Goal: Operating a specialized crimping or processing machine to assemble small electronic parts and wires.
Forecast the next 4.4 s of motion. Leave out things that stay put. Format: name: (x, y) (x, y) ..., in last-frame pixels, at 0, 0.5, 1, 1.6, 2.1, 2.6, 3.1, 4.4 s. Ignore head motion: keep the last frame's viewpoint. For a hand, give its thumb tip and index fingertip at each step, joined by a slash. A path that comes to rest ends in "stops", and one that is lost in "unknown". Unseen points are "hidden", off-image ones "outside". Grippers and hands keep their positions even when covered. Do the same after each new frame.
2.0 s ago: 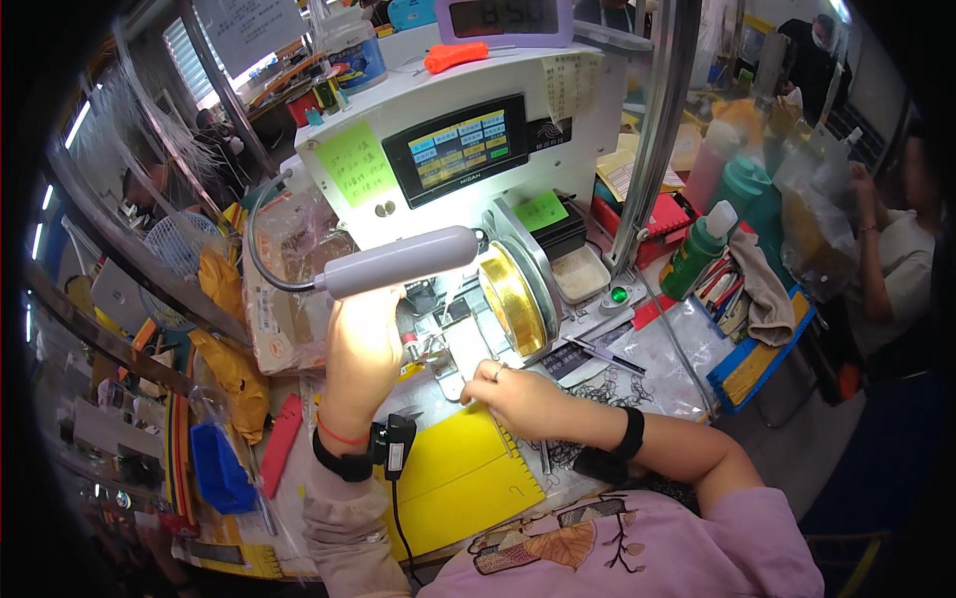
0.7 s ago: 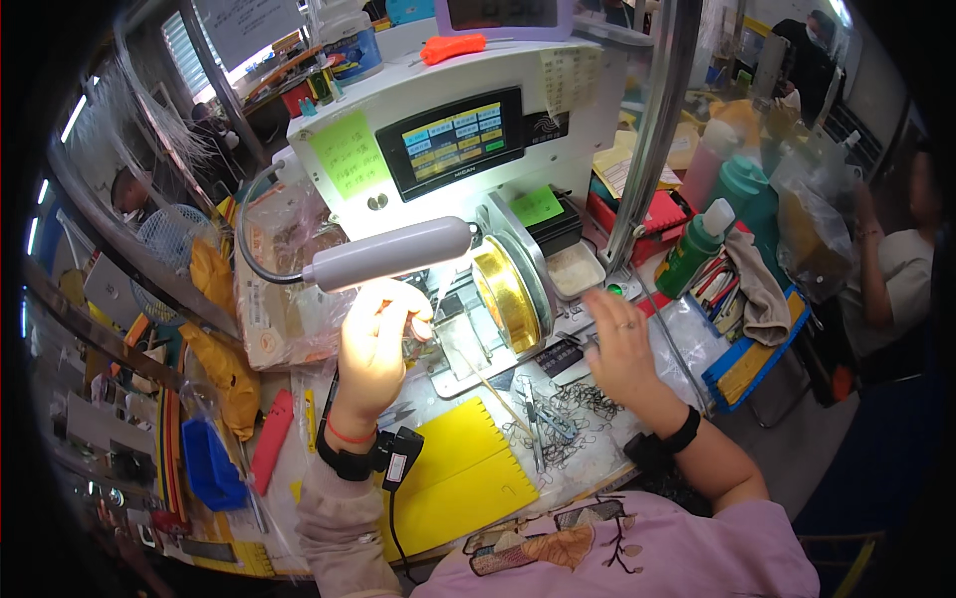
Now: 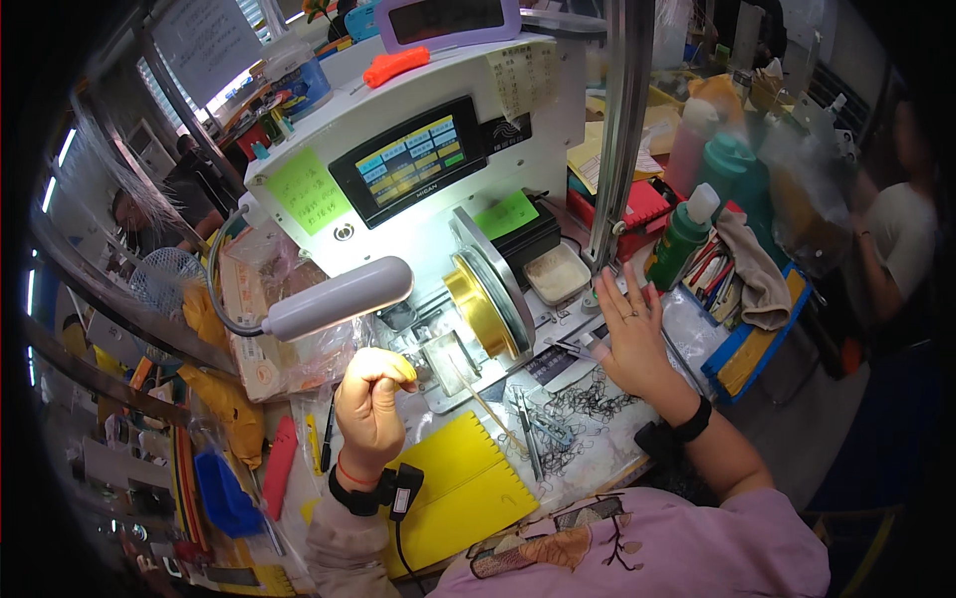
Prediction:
left hand: (387, 372)/(398, 376) (421, 396)/(426, 398) (403, 397)/(410, 396) (367, 371)/(373, 370) (383, 365)/(386, 360) (394, 358)/(394, 355) unknown
right hand: (600, 340)/(609, 277) (624, 317)/(660, 259) (663, 345)/(634, 329) (821, 524)/(700, 574) (802, 529)/(688, 578) (800, 510)/(677, 568) (596, 365)/(591, 339) (631, 334)/(629, 318)

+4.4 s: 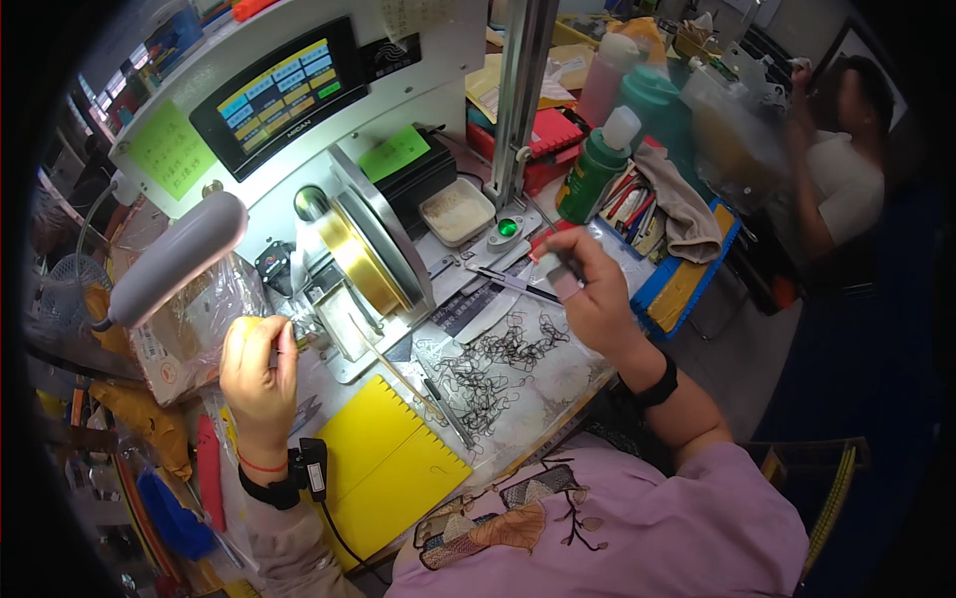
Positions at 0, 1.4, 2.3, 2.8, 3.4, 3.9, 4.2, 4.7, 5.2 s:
light blue thread snips: (305, 414) (305, 414) (348, 362) (345, 354) (277, 421) stops
light blue thread snips: (470, 384) (470, 384) hidden hidden (359, 332) (349, 304) (362, 300) (345, 350) (446, 342)
left hand: (285, 330)/(283, 325) (256, 325)/(258, 325) (292, 341)/(290, 333) (302, 349)/(300, 341) (155, 318)/(139, 291) (282, 333)/(277, 322) (304, 333)/(292, 316) (319, 356)/(315, 355) (321, 359)/(319, 357)
right hand: (547, 273)/(544, 255) (349, 435)/(332, 383) (331, 329)/(328, 381) (332, 329)/(327, 366) (324, 359)/(323, 341) (318, 318)/(320, 316) (322, 311)/(323, 315) (349, 368)/(333, 346) (465, 367)/(442, 325)

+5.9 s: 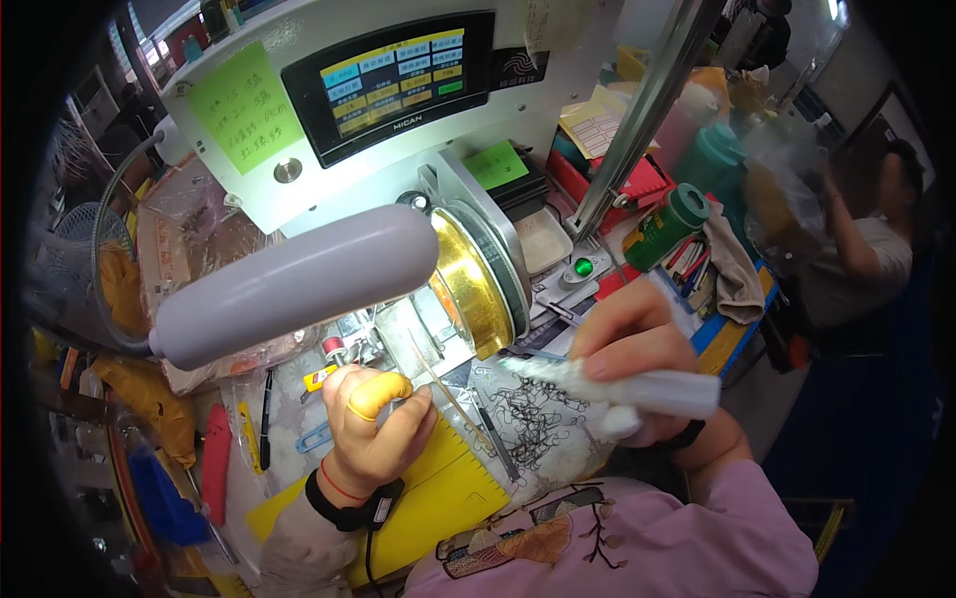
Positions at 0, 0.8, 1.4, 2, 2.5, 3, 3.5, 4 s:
small white glue bottle: (635, 389) (553, 388) (739, 170) (708, 188) stops
slim metal utility knife: (494, 437) (494, 437) (494, 437) (494, 437) (575, 410) (536, 417) (551, 437) (539, 428)
left hand: (416, 399)/(422, 399) (418, 404)/(427, 404) (425, 399)/(429, 397) (438, 410)/(442, 412) (436, 400)/(436, 399) (439, 400)/(439, 401) (420, 386)/(420, 385) (415, 297)/(432, 274)
right hand: (599, 423)/(583, 369) (527, 421)/(510, 380) (731, 162)/(736, 157) (505, 431)/(492, 426) (530, 437)/(515, 410) (506, 426)/(498, 397) (538, 434)/(511, 427) (477, 281)/(465, 257)

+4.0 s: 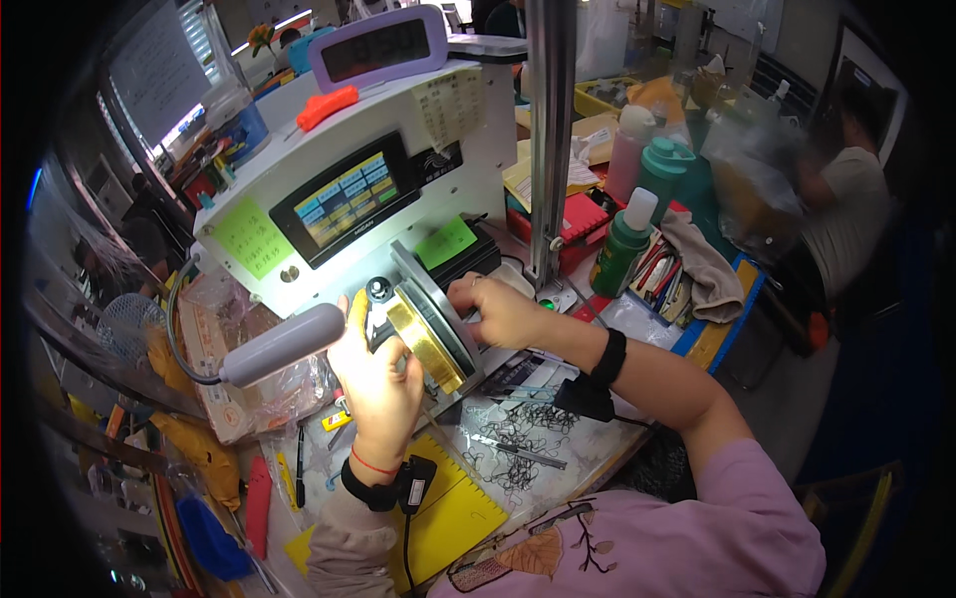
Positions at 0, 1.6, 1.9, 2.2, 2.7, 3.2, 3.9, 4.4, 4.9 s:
left hand: (402, 358)/(409, 338) (483, 443)/(483, 445) (484, 464)/(485, 464) (508, 507)/(513, 516) (745, 500)/(742, 495) (772, 449)/(768, 448) (727, 429)/(735, 418) (672, 420)/(694, 382) (666, 424)/(693, 384)

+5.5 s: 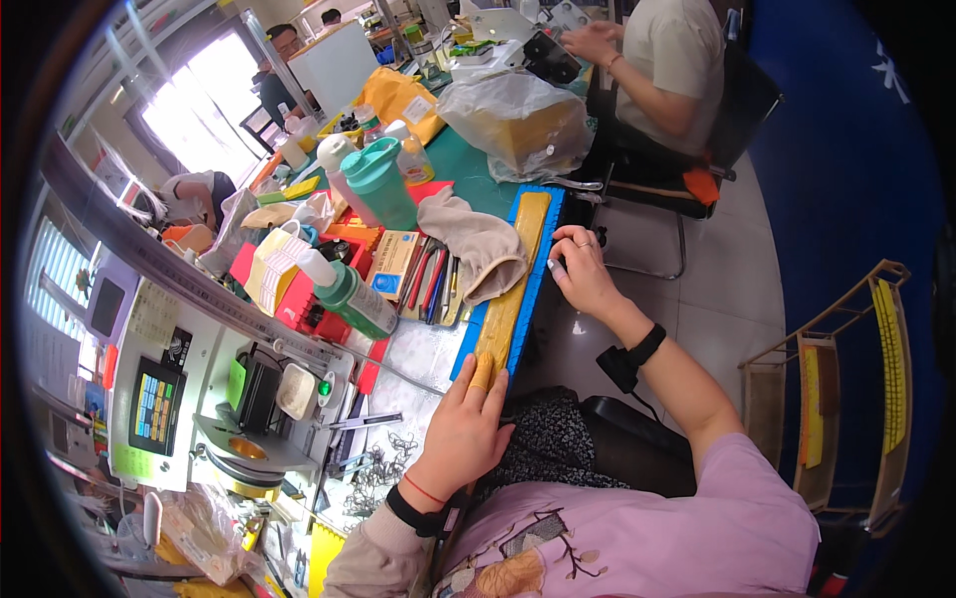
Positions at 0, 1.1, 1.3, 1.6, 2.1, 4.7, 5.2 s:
left hand: (508, 427)/(505, 373) (399, 545)/(385, 516) (386, 548)/(374, 519) (380, 550)/(369, 528) (373, 565)/(364, 561) (257, 537)/(256, 528) (308, 576)/(303, 570)
right hand: (556, 264)/(557, 256) (559, 262)/(561, 256) (555, 259)/(554, 252) (544, 250)/(539, 246) (389, 571)/(368, 561) unknown

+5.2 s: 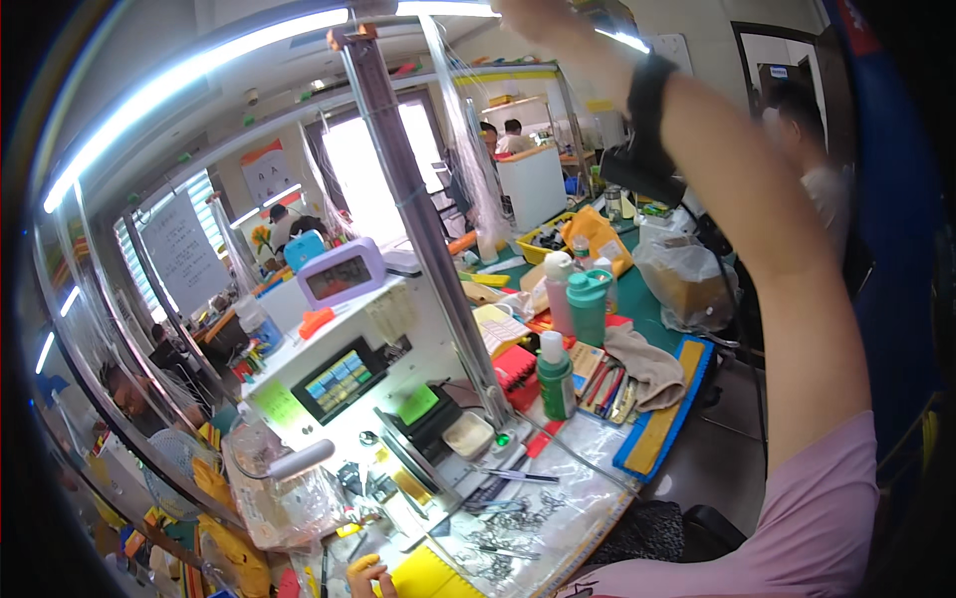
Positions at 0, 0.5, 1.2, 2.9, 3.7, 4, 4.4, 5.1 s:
small dark fishhook: hidden hidden hidden hidden outside outside (455, 574) hidden
gold winding wheel: (411, 486) (411, 486) (411, 486) (398, 471) stops
left hand: (385, 577)/(381, 571) (398, 590)/(396, 586) (380, 583)/(385, 580) (390, 495)/(370, 461) outside/(447, 590) outside/(458, 597) (449, 583)/(444, 578) (551, 581)/(531, 531)
right hand: outside (376, 60)/(379, 62) (500, 372)/(500, 369) (442, 458)/(429, 445) (533, 580)/(506, 577) outside (478, 581)/(463, 572) (396, 395)/(394, 394)

